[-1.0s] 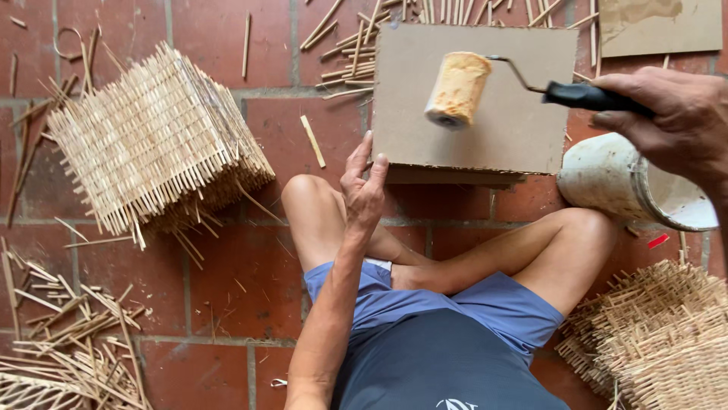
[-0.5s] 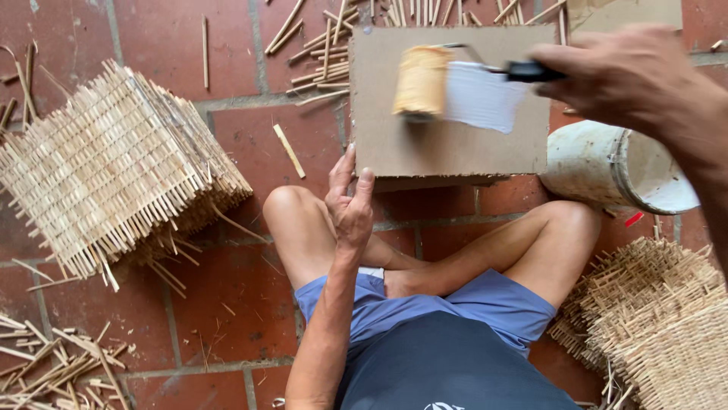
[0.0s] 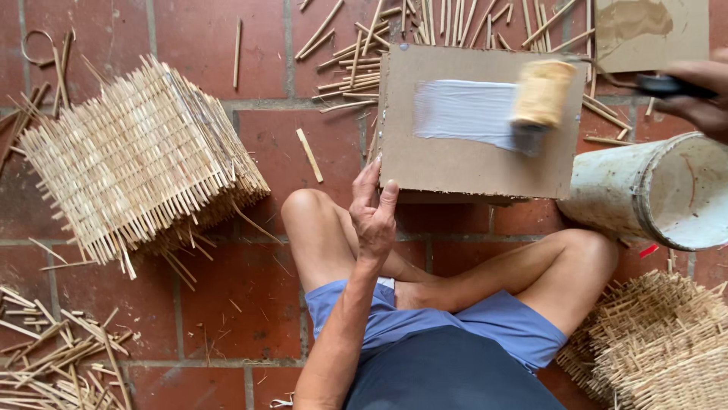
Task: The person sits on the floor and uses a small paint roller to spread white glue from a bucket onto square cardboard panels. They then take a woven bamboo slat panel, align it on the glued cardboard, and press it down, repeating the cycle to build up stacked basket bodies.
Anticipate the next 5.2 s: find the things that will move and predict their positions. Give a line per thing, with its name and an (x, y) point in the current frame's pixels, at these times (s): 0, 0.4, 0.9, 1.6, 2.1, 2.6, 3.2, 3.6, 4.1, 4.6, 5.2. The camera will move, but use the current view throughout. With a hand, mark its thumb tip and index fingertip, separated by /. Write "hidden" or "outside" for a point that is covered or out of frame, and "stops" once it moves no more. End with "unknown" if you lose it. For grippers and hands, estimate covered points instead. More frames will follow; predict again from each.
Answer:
small paint roller with black handle: (543, 95) (462, 63) (465, 48) (608, 79) (374, 79) (583, 114) (370, 132) (580, 148) (391, 159) (557, 176) (368, 182)
left hand: (393, 183)/(379, 159) (392, 185)/(378, 160) (392, 183)/(377, 159) (385, 182)/(371, 160) (389, 181)/(375, 159) (387, 183)/(372, 161) (362, 196)/(359, 175) (374, 204)/(362, 189) (377, 201)/(368, 182) stops
right hand: (611, 105)/(617, 84) (581, 53)/(576, 29) (584, 38)/(581, 26) (698, 79)/(698, 57) (479, 63)/(473, 49) (661, 116)/(667, 96) (474, 116)/(465, 90) (659, 156)/(668, 133) (490, 149)/(490, 130) (651, 191)/(660, 167) (467, 174)/(472, 154)

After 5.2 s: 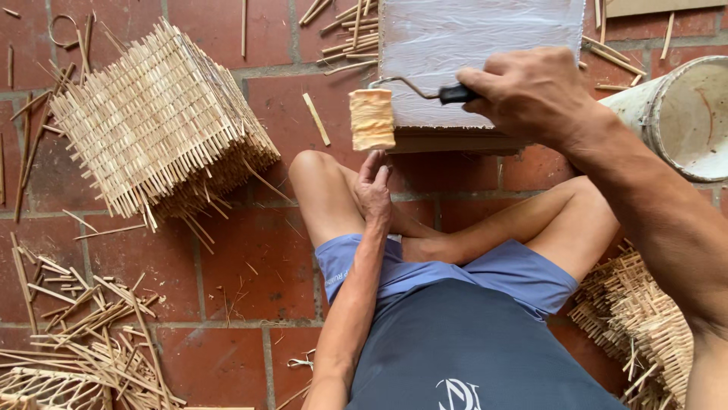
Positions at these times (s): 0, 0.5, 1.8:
small paint roller with black handle: (372, 120) (609, 112) (491, 1)
left hand: (385, 161)/(376, 143) (399, 166)/(394, 153) (412, 168)/(412, 156)
right hand: (471, 104)/(475, 82) (674, 121)/(691, 96) (599, 9)/outside

